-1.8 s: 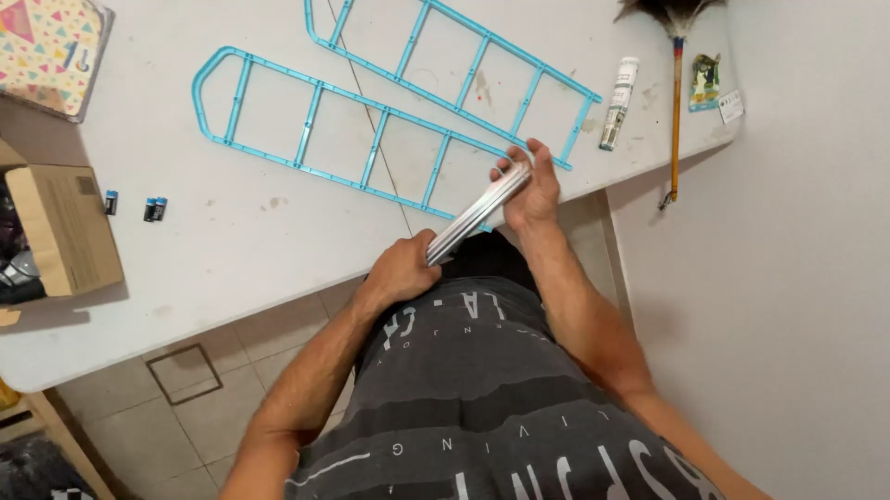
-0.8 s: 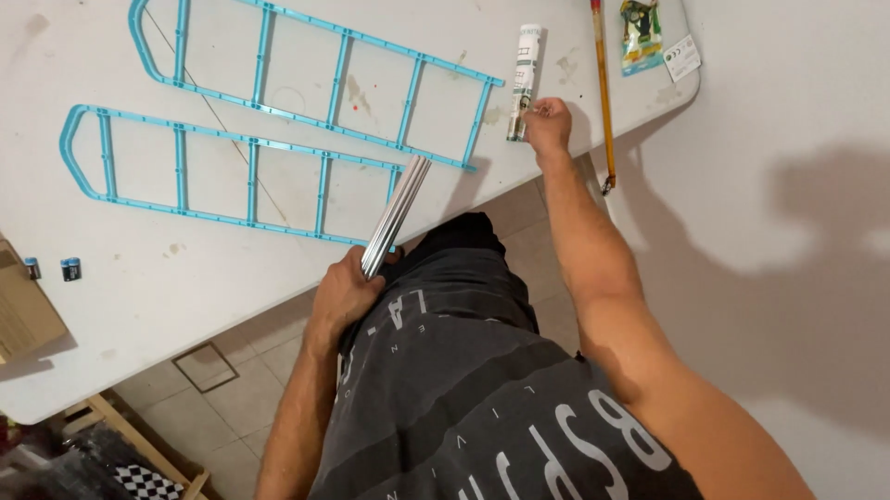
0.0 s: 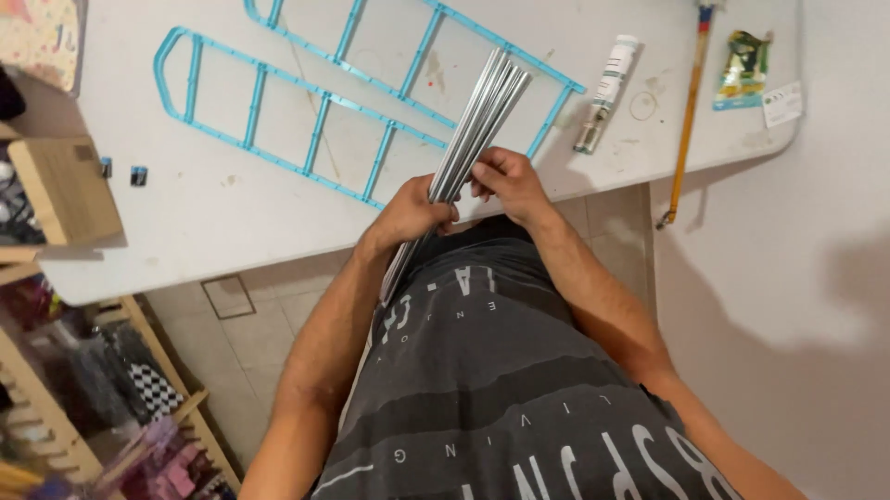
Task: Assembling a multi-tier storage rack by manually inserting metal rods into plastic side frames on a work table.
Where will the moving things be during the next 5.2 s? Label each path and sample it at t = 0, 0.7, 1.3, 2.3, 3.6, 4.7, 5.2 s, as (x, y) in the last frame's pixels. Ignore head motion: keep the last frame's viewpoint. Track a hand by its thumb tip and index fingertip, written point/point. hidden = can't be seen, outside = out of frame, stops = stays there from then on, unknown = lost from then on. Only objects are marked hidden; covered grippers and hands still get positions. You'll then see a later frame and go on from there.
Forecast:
bundle of metal rods: (455, 169) (277, 163) (150, 127) (154, 194) stops
blue plastic side frame: (299, 128) (299, 128) (299, 128) (299, 128) (275, 173) (244, 179) (235, 179)
metal rod: hidden hidden hidden (181, 194) (124, 174) (70, 192) (73, 167)
left hand: (453, 213)/(454, 209) (301, 196)/(300, 188) (173, 185)/(169, 170) (182, 204)/(193, 196) (244, 203)/(241, 194) (227, 200)/(233, 178) (228, 200)/(233, 179)
right hand: (475, 167)/(472, 165) (370, 171)/(373, 163) (321, 238)/(329, 238) (198, 191)/(206, 168) (127, 174)/(132, 170) (88, 186)/(103, 180) (90, 164)/(106, 157)

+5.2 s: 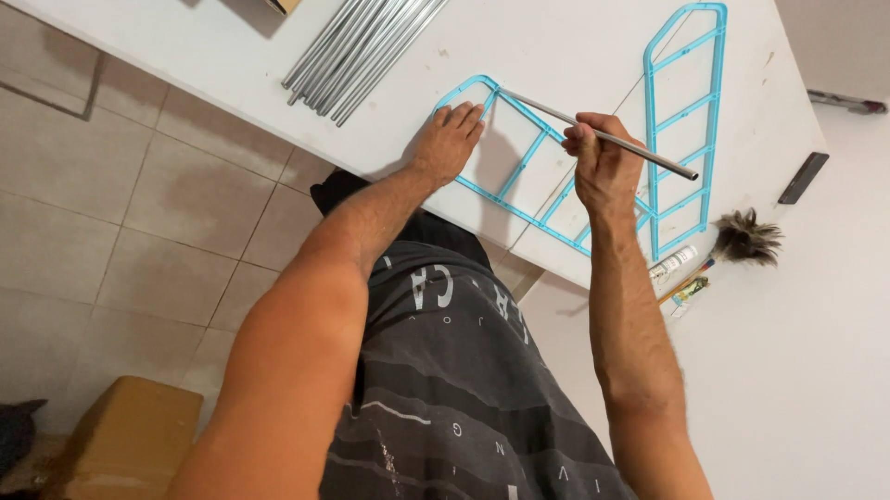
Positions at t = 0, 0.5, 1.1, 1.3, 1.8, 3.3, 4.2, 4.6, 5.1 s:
blue plastic side frame: (542, 174) (545, 172) (543, 175) (545, 173) (542, 174) (562, 190) (552, 176) stops
metal rod: (595, 132) (596, 128) (601, 135) (605, 139) (603, 130) (608, 111) stops
metal rod: hidden hidden hidden hidden hidden (565, 273) (540, 215) (534, 214) (526, 216)
left hand: (463, 143)/(481, 127) (462, 144)/(481, 128) (468, 144)/(482, 122) (467, 150)/(485, 123) (469, 149)/(486, 122) (490, 212)/(484, 210) (443, 169)/(453, 161) stops
right hand: (578, 121)/(576, 117) (579, 113)/(575, 115) (635, 152)/(648, 147) (660, 160)/(649, 188) (629, 134)/(651, 173) (537, 244)/(516, 243) (527, 200)/(517, 185) (519, 197)/(510, 184) (512, 199)/(505, 185)

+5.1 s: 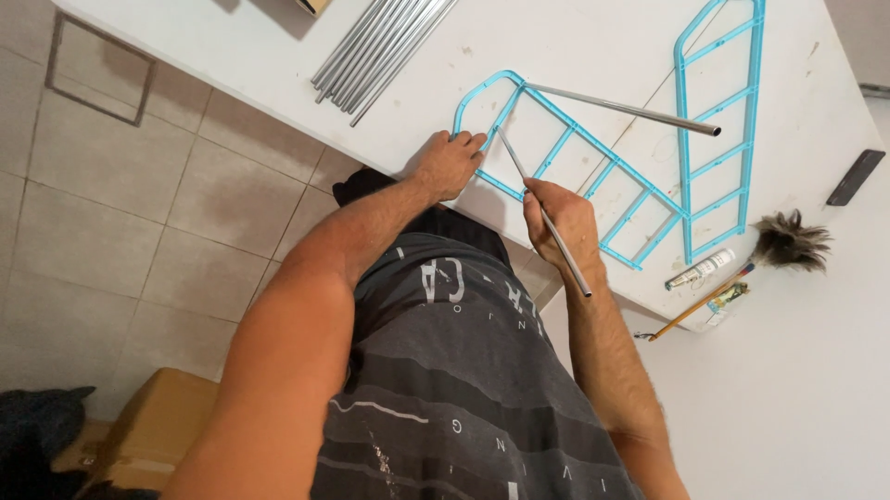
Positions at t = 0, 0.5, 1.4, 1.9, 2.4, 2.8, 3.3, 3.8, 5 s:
metal rod: (544, 212) (561, 208) (580, 187) (577, 145) (608, 186) stops
metal rod: hidden hidden hidden hidden hidden (471, 49) (553, 273) (543, 251) (534, 227)
left hand: (464, 168)/(475, 159) (472, 154)/(472, 156) (470, 150)/(474, 151) (471, 151)/(479, 151) (383, 90)/(393, 88) (419, 121)/(422, 108) (465, 195)/(469, 184) (468, 159)/(466, 164) (473, 153)/(464, 158)
right hand: (529, 196)/(522, 181) (534, 192)/(525, 178) (543, 168)/(531, 160) (550, 149)/(536, 161) (535, 177)/(545, 190) (511, 238)/(510, 217) (514, 226)/(498, 215) (511, 212)/(499, 206) (501, 190)/(497, 205)

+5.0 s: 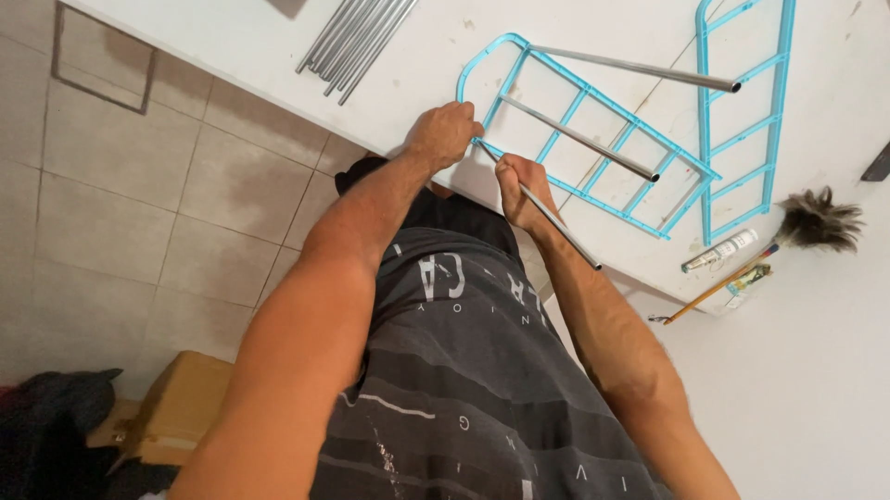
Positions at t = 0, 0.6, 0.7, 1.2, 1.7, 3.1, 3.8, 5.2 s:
blue plastic side frame: (587, 137) (589, 120) (591, 119) (593, 125) (593, 125) (588, 119) (587, 110) (581, 116)
metal rod: (538, 204) (530, 156) stops
metal rod: hidden hidden hidden hidden outside (707, 132) (708, 87) (717, 75)
metal rod: hidden hidden hidden hidden outside (572, 153) (572, 153) (598, 210)
left hand: (475, 127)/(466, 133) (481, 95)/(463, 100) (475, 80)/(460, 90) (390, 52)/(387, 50) (402, 109)/(403, 113) (571, 145)/(568, 138) (563, 141)/(555, 128) (566, 201)/(561, 194)
right hand: (504, 166)/(500, 182) (520, 205)/(536, 168) (517, 216)/(533, 180) (510, 235)/(517, 206) (546, 234)/(550, 209) (661, 99)/(643, 91) (646, 72)/(637, 89) (606, 249)/(613, 258)

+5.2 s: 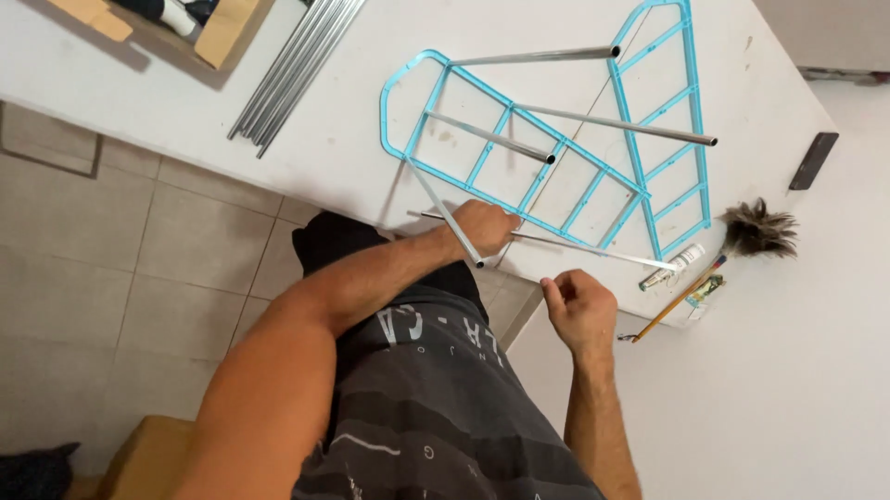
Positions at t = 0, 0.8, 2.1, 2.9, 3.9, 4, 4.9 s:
metal rod: (545, 242) (585, 253) (592, 231) (592, 218) (594, 183) (585, 184) (585, 184)
left hand: (511, 236)/(507, 228) (473, 211)/(467, 214) (429, 130)/(447, 100) (429, 127)/(449, 98) (327, 31)/(339, 22) (327, 37)/(339, 17) (356, 258)/(345, 251)
right hand: (547, 284)/(555, 291) (616, 322)/(650, 314) (556, 194)/(549, 196) (538, 173)/(535, 182) (534, 154)/(532, 149) (545, 192)/(547, 186) (337, 294)/(358, 256)

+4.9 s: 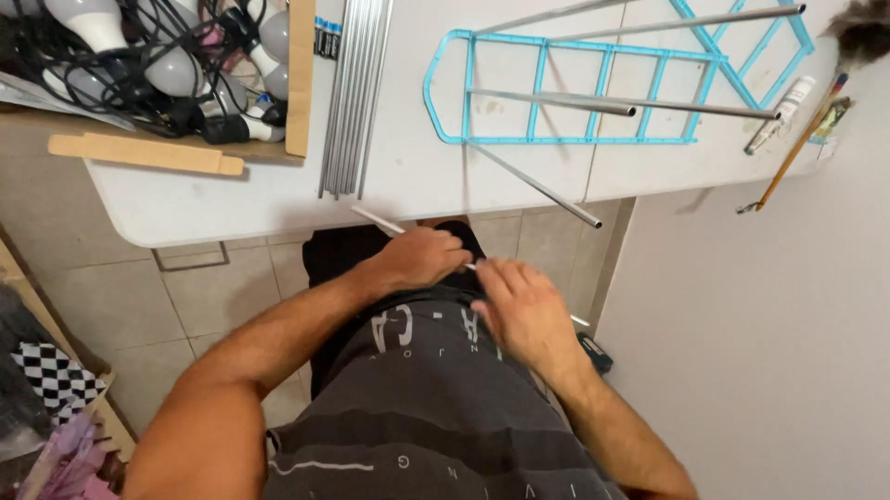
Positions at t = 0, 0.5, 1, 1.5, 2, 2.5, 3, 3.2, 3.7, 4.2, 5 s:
metal rod: (470, 267) (606, 301) (641, 207) (638, 199) (642, 183) (624, 195) (635, 179) (618, 177) stops
metal rod: hidden hidden hidden hidden hidden hidden hidden (388, 45) (374, 115) (539, 311) (685, 357)
left hand: (471, 265)/(458, 262) (516, 266)/(498, 259) (456, 155)/(472, 135) (458, 146)/(469, 140) (456, 145)/(468, 142) (450, 147)/(466, 143) (380, 124)/(381, 122) (372, 125)/(375, 121) (394, 194)/(394, 180) (530, 326)/(532, 317) (618, 339)/(584, 322)
right hand: (474, 303)/(477, 267) (541, 281)/(538, 274) (603, 189)/(592, 185) (585, 171)/(579, 177) (571, 161)/(569, 167) (559, 158)/(559, 167) (577, 155)/(581, 154) (619, 177)/(627, 163) (639, 314)/(638, 317) (643, 367)/(656, 349) (759, 383)/(746, 376)

